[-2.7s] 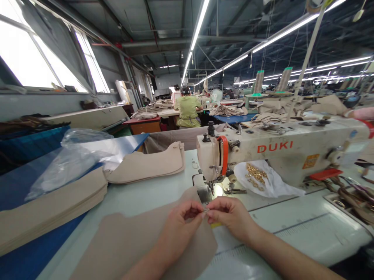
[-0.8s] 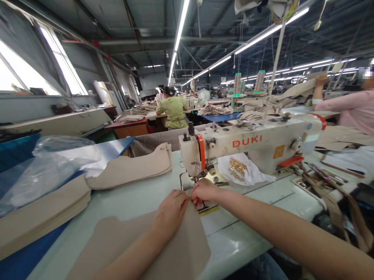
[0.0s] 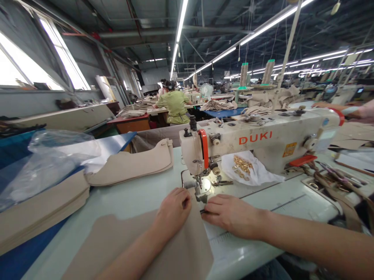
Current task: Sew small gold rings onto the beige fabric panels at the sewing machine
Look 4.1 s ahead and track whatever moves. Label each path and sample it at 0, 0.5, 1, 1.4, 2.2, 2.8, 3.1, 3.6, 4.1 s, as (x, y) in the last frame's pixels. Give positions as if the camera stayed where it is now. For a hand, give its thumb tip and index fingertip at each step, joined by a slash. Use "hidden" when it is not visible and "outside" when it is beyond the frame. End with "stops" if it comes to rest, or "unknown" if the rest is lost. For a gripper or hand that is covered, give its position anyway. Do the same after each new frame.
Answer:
right hand: (210, 222)/(205, 222) (196, 219)/(198, 219) (197, 219)/(197, 219) (197, 214)/(195, 214) (196, 212)/(196, 211) (196, 211)/(196, 211) (198, 214)/(198, 214) (198, 216)/(198, 217) (197, 213)/(195, 212)

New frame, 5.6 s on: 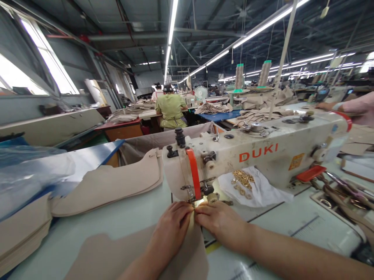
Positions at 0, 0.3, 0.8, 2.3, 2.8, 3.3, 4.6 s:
beige fabric panel: (140, 254) (141, 251) (136, 266) (140, 257) outside hidden (105, 194)
beige fabric panel: (20, 226) (20, 226) (20, 226) (20, 226) (20, 226) (20, 226) outside
left hand: (189, 212)/(196, 212) (189, 212)/(196, 212) (189, 222)/(196, 213) (189, 221)/(195, 210) (172, 267)/(181, 234) unknown
right hand: (200, 227)/(197, 225) (199, 226)/(196, 224) (200, 240)/(199, 236) unknown

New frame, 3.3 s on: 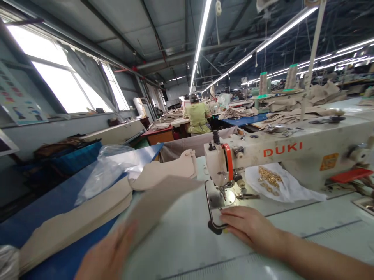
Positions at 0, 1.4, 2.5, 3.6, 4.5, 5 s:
beige fabric panel: (79, 216) (81, 215) hidden hidden (189, 222) (189, 222)
small beige fabric tab: hidden hidden hidden hidden (225, 216) (218, 205)

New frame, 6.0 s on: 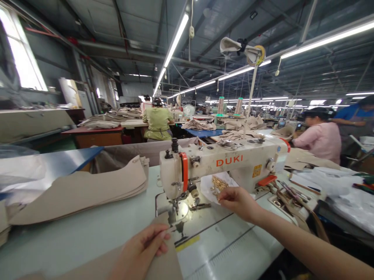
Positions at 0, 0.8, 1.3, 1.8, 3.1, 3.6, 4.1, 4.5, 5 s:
small gold ring: (220, 201) (172, 229) (172, 228) (171, 235) (171, 239) (166, 242) (167, 234) (165, 237) (167, 240)
small beige fabric tab: (169, 229) (169, 233) (169, 234) (169, 239) (166, 244) (165, 248) (170, 232) (168, 236) (171, 237)
left hand: (168, 232)/(170, 234) (171, 232)/(168, 240) (170, 233)/(169, 240) (169, 245)/(170, 256) (174, 240)/(169, 241) (162, 245)/(162, 244) (167, 240)/(161, 241) (168, 236)/(162, 239) (166, 240)/(166, 240)
right hand: (222, 202)/(218, 205) (174, 229)/(173, 231) (173, 231)/(168, 230) (174, 237)/(168, 242) (169, 238)/(174, 240) (167, 252)/(171, 241) (173, 234)/(175, 237) (170, 237)/(174, 234) (175, 237)/(174, 242)

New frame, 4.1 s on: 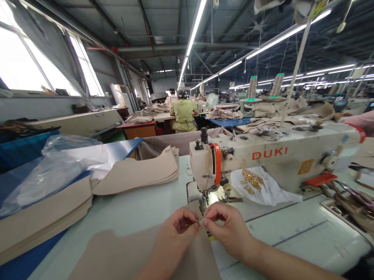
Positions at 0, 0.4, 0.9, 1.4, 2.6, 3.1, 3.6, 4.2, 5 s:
beige fabric panel: (143, 254) (143, 254) (143, 254) (143, 254) (143, 274) (147, 268) (147, 267) (144, 269) (152, 252)
left hand: (199, 226)/(194, 226) (200, 223)/(194, 224) (198, 225)/(198, 226) (193, 238)/(196, 214) (198, 222)/(202, 228) (199, 222)/(202, 229) (201, 221)/(204, 228) (200, 223)/(205, 228) (205, 216)/(209, 221)
right hand: (205, 221)/(207, 225) (202, 224)/(206, 222) (206, 224)/(206, 229) (203, 227)/(205, 229) (220, 255)/(215, 251) (208, 245)/(208, 247) (208, 244)/(208, 247) (206, 242)/(206, 238) (211, 234)/(213, 232)

